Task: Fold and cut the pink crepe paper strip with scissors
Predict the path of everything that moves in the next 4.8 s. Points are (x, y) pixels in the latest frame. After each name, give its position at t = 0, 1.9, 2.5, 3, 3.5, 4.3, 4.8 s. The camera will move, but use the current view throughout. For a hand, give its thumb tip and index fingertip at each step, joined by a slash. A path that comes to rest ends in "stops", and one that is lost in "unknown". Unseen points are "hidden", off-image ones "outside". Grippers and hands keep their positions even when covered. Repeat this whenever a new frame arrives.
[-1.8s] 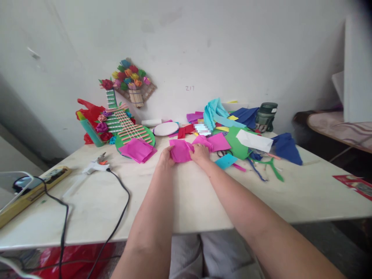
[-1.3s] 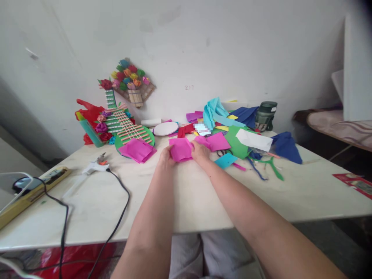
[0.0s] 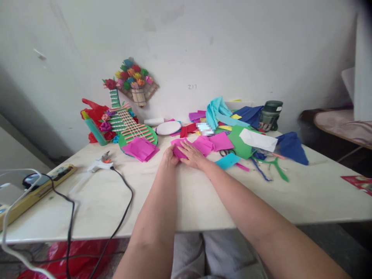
right hand: (180, 159)/(177, 147) (177, 155)/(177, 157) (177, 158)/(174, 157) (176, 158)/(173, 156) (180, 153)/(175, 150) (190, 145)/(189, 142) (193, 136)/(192, 132)

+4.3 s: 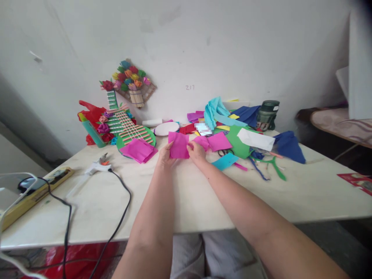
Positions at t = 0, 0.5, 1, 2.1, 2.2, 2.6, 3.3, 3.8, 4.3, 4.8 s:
pink crepe paper strip: (198, 143) (196, 149) stops
left hand: (175, 142)/(178, 138) (186, 145)/(189, 140) (188, 146)/(191, 143) (189, 147)/(191, 146) (188, 147)/(191, 146) (185, 145)/(188, 143) stops
right hand: (188, 146)/(187, 142) (191, 137)/(190, 133) (190, 137)/(189, 135) (190, 138)/(189, 135) (191, 137)/(189, 135) (196, 134)/(195, 138) (192, 141)/(193, 141) stops

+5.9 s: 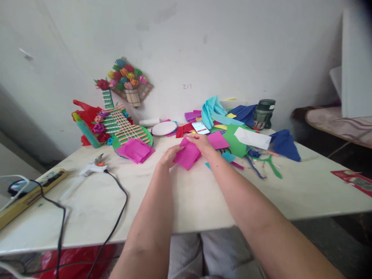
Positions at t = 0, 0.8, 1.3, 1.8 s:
left hand: (186, 147)/(188, 145) (184, 146)/(187, 146) (186, 144)/(182, 152) (170, 144)/(169, 151)

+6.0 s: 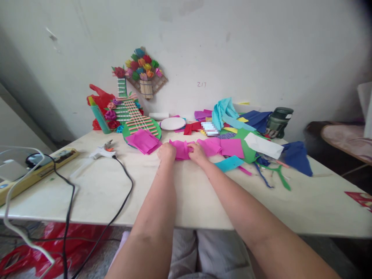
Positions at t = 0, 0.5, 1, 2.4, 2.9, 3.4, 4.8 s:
left hand: (172, 147)/(169, 147) (171, 148)/(169, 148) (170, 147)/(169, 148) (167, 146)/(165, 144) (173, 147)/(176, 146) (184, 148)/(181, 147) (157, 141)/(157, 136)
right hand: (191, 153)/(186, 146) (188, 153)/(183, 149) (183, 152)/(184, 147) (183, 153)/(185, 148) (183, 153)/(185, 148) (188, 154)/(188, 146) (175, 155)/(178, 149)

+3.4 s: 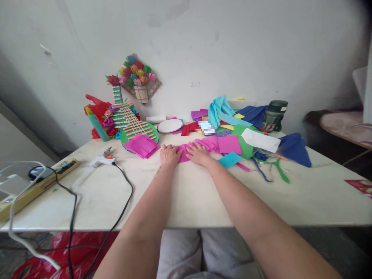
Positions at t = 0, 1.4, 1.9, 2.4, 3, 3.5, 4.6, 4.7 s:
left hand: (182, 150)/(179, 148) (154, 145)/(154, 140) (180, 144)/(178, 141) (188, 147)/(183, 146) (188, 147)/(183, 146) (171, 143)/(170, 140) (167, 157)/(161, 147) unknown
right hand: (186, 155)/(186, 147) (174, 157)/(177, 150) (174, 160)/(175, 151) unknown

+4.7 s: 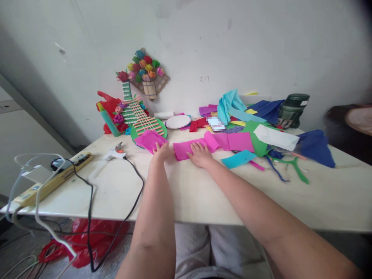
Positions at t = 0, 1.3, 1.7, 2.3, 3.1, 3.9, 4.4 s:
right hand: (187, 152)/(191, 144) (183, 151)/(184, 142) (180, 155)/(179, 148) (177, 158)/(174, 150) (178, 159)/(177, 151) unknown

